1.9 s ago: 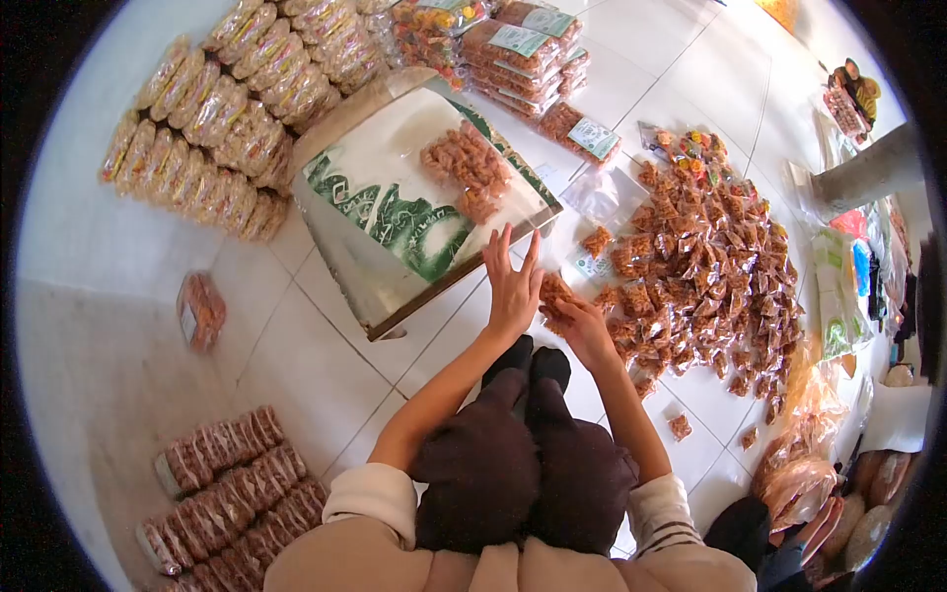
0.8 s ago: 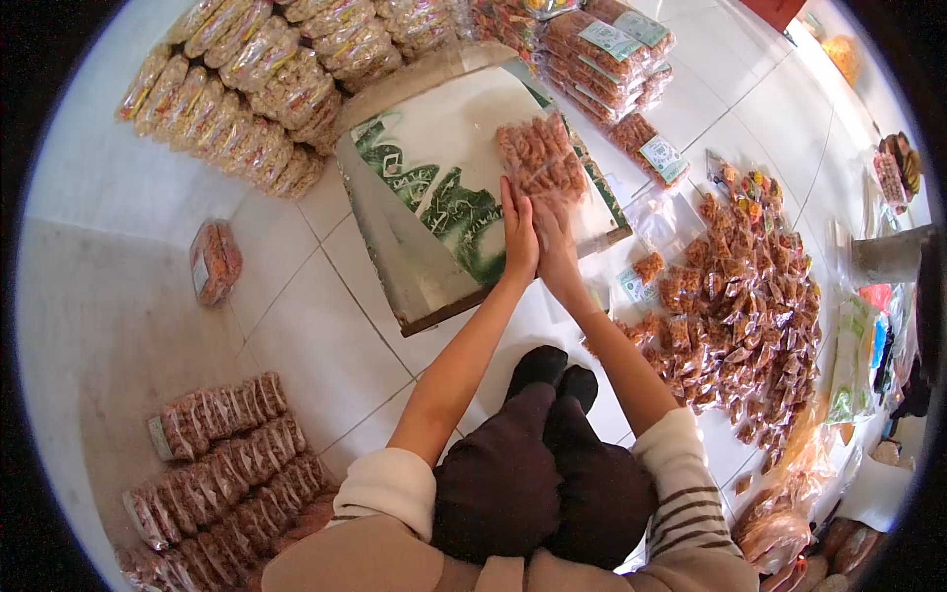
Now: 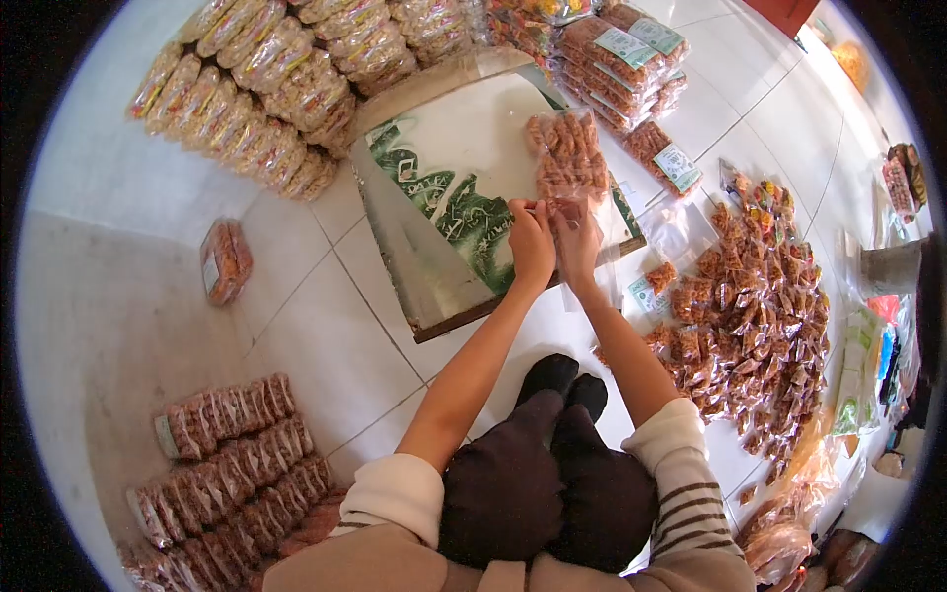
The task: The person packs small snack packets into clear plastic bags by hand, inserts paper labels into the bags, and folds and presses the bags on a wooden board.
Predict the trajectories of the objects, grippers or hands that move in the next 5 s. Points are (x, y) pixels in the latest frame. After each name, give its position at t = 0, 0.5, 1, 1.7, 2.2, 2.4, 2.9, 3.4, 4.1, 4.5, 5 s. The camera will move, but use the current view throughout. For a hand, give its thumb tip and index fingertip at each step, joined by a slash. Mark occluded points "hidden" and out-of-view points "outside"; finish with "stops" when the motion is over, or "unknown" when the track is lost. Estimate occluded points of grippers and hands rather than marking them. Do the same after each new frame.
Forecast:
bunch of small brown snack packets: hidden hidden hidden hidden hidden hidden (695, 307) (677, 289) (710, 294) (677, 293) (643, 351)
left hand: (542, 202)/(530, 205) (555, 209)/(543, 217) (551, 240)/(545, 247) (582, 178)/(588, 148) (603, 204)/(612, 181) (592, 193)/(602, 175) (688, 298)/(697, 282) (661, 282)/(661, 271) (698, 287)/(711, 266) (660, 306)/(666, 252) (607, 318)/(623, 279)
right hand: (557, 212)/(564, 201) (560, 213)/(560, 204) (563, 240)/(562, 225) (585, 253)/(604, 228) (587, 229)/(601, 195) (609, 296)/(602, 276) (701, 325)/(705, 313) (677, 304)/(689, 291) (720, 312)/(732, 290) (678, 318)/(690, 278) (631, 369)/(659, 357)

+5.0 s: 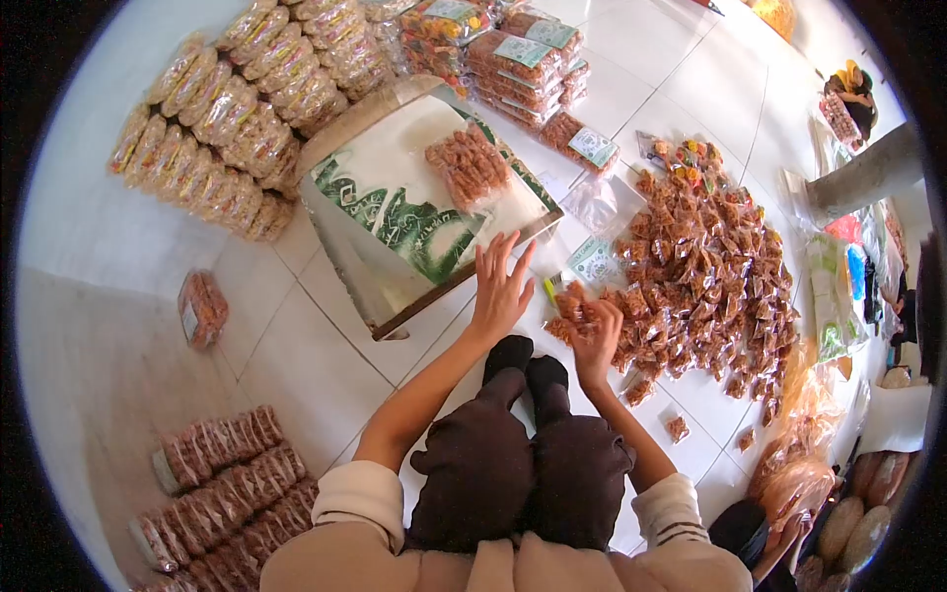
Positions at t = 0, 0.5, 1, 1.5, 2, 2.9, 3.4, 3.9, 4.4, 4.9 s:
bunch of small brown snack packets: (574, 303) (544, 303) (533, 269) (533, 268) (580, 279) (562, 268) (577, 302) (568, 300) (595, 304) (584, 284)
small brown snack packet: hidden hidden hidden hidden hidden (533, 302) (526, 316) (540, 301) (578, 308) hidden
left hand: (533, 281)/(534, 240) (537, 262)/(536, 229) (542, 266)/(550, 240) (524, 255)/(530, 227) (523, 266)/(523, 229) (537, 249)/(532, 235) (532, 325)/(524, 311) (547, 310)/(537, 289) (577, 322)/(584, 294) (571, 305)/(577, 258)
right hand: (569, 323)/(589, 304) (538, 318)/(551, 295) (532, 279)/(540, 253) (530, 268)/(538, 244) (593, 280)/(590, 273) (565, 273)/(570, 264) (582, 305)/(594, 293) (580, 303)/(580, 291) (609, 306)/(612, 286) (591, 300)/(591, 268)

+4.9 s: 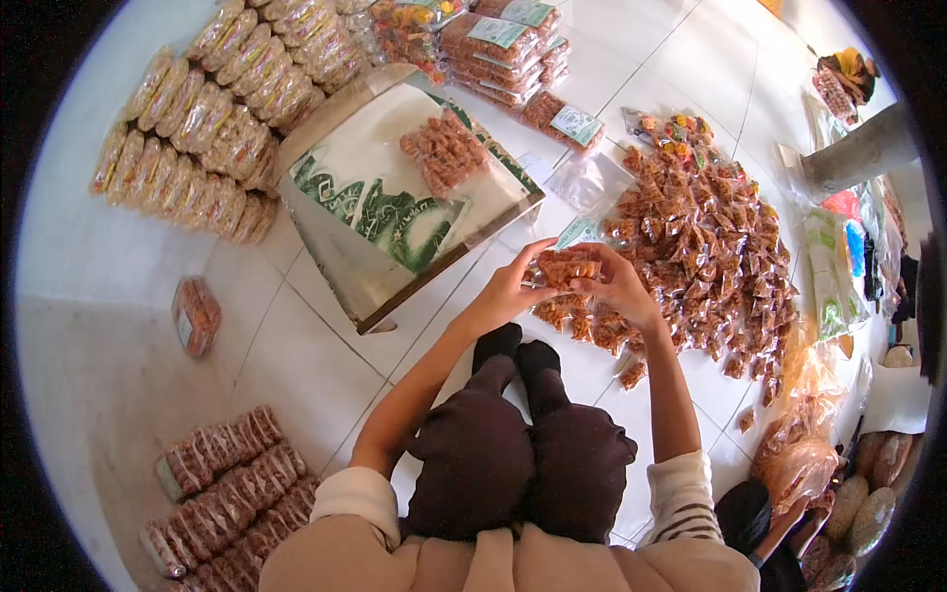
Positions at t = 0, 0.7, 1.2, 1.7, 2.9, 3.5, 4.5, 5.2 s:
bunch of small brown snack packets: (567, 268) (535, 274) (521, 233) (466, 210) stops
bunch of small brown snack packets: hidden hidden hidden hidden (606, 282) (592, 277) (581, 231) (543, 299)
left hand: (553, 291)/(556, 241) (515, 244)/(507, 239) (508, 238)/(505, 233) (440, 196)/(422, 184) (585, 284)/(593, 273) (580, 296)/(579, 274) (565, 234)/(561, 225) (494, 274)/(492, 222)
right hand: (572, 285)/(572, 251) (550, 274)/(545, 262) (509, 241)/(528, 218) (466, 226)/(472, 192) (612, 307)/(615, 294) (590, 279)/(597, 279) (596, 239)/(596, 216) (549, 312)/(563, 279)

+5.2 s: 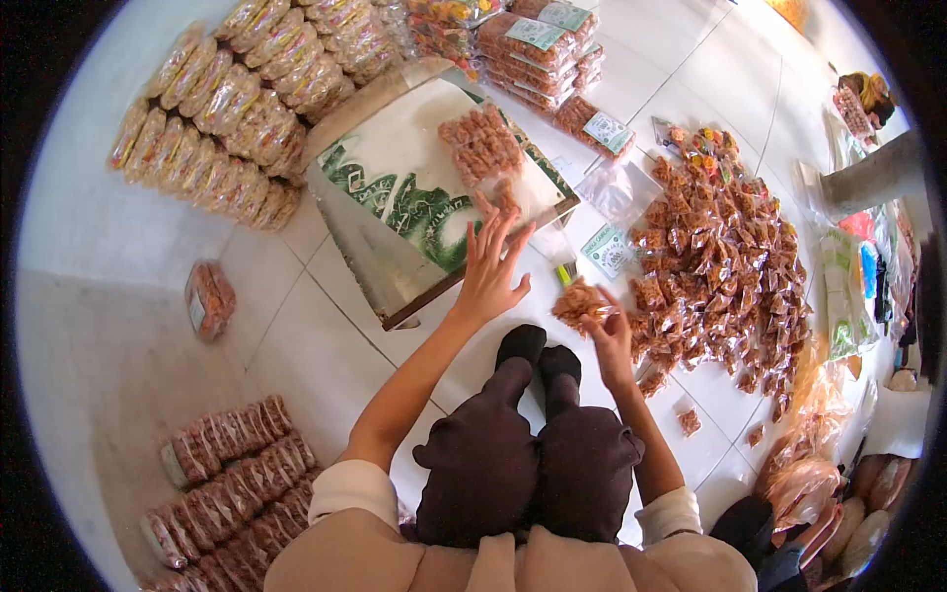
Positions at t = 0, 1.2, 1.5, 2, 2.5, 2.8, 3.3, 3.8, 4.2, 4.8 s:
bunch of small brown snack packets: (580, 305) (561, 220) (559, 214) (552, 204) hidden hidden hidden hidden hidden hidden
left hand: (530, 277)/(533, 225) (563, 239)/(578, 215) (570, 242)/(584, 212) (536, 202)/(539, 169) (565, 200)/(563, 196) (566, 196)/(563, 195) (544, 191)/(545, 158) (548, 207)/(557, 175) (616, 238)/(632, 219) (644, 274)/(634, 258)
right hand: (582, 318)/(597, 286) (553, 241)/(577, 212) (546, 232)/(569, 203) (534, 222)/(563, 194) (545, 235)/(552, 205) (546, 232)/(550, 210) (555, 214)/(563, 194) (545, 215)/(549, 196) (646, 271)/(644, 257) (647, 286)/(659, 262)

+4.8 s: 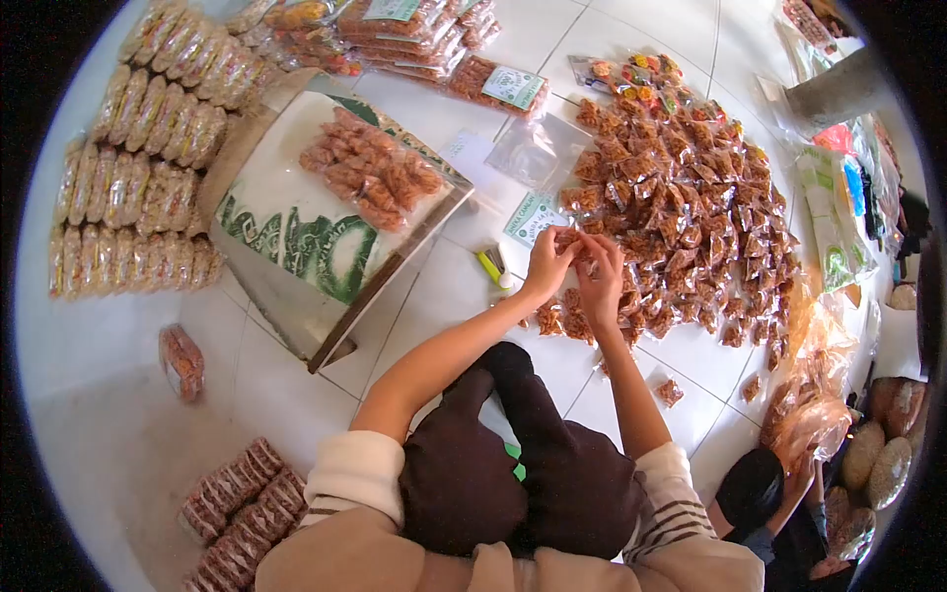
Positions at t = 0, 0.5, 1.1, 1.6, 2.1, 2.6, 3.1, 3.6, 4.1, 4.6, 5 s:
small brown snack packet: (568, 240) (549, 252) (433, 235) (430, 244) (416, 228) (388, 235) hidden hidden hidden hidden hidden
left hand: (576, 247)/(564, 230) (450, 250)/(444, 220) (370, 227)/(350, 215) (378, 223)/(370, 216) (391, 240)/(379, 229) (387, 257)/(366, 255) (378, 239)/(384, 247) (376, 245)/(362, 206) (377, 170)/(377, 147) stops
right hand: (578, 265)/(586, 236) (564, 270)/(573, 250) (442, 247)/(445, 227) (440, 255)/(431, 234) (412, 242)/(404, 223) (388, 249)/(371, 230) (391, 240)/(390, 233) (419, 215)/(424, 198) (414, 190)/(413, 181) (416, 221)/(420, 197) (402, 202)/(403, 192)

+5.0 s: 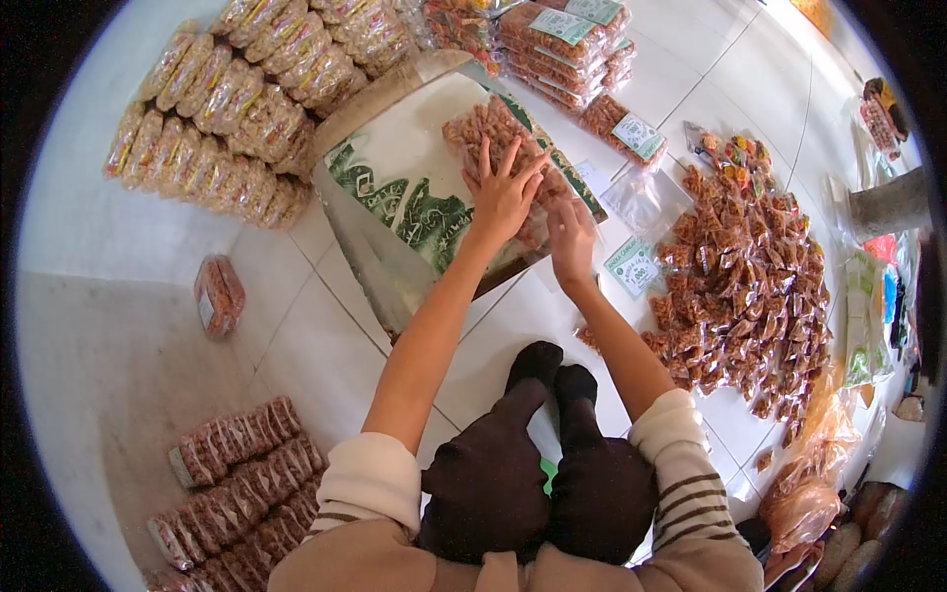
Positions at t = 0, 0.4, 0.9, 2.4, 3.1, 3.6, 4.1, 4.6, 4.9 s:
large clear plastic bag of snack packets: (511, 169) (511, 166) (514, 162) (505, 169) (496, 179) (498, 181) (492, 179) stops
left hand: (540, 177)/(550, 158) (511, 172)/(506, 145) (516, 189)/(484, 161) (519, 242)/(518, 240) (533, 263)/(526, 261) (473, 224)/(462, 227) (539, 193)/(545, 170) (478, 212)/(461, 207) (493, 215)/(466, 211)
right hand: (553, 211)/(557, 202) (556, 224)/(558, 215) (545, 199)/(552, 190) (520, 229)/(527, 217) (522, 235)/(527, 224) (564, 241)/(574, 218) (554, 223)/(562, 192) (534, 239)/(537, 224) (534, 225)/(538, 212)

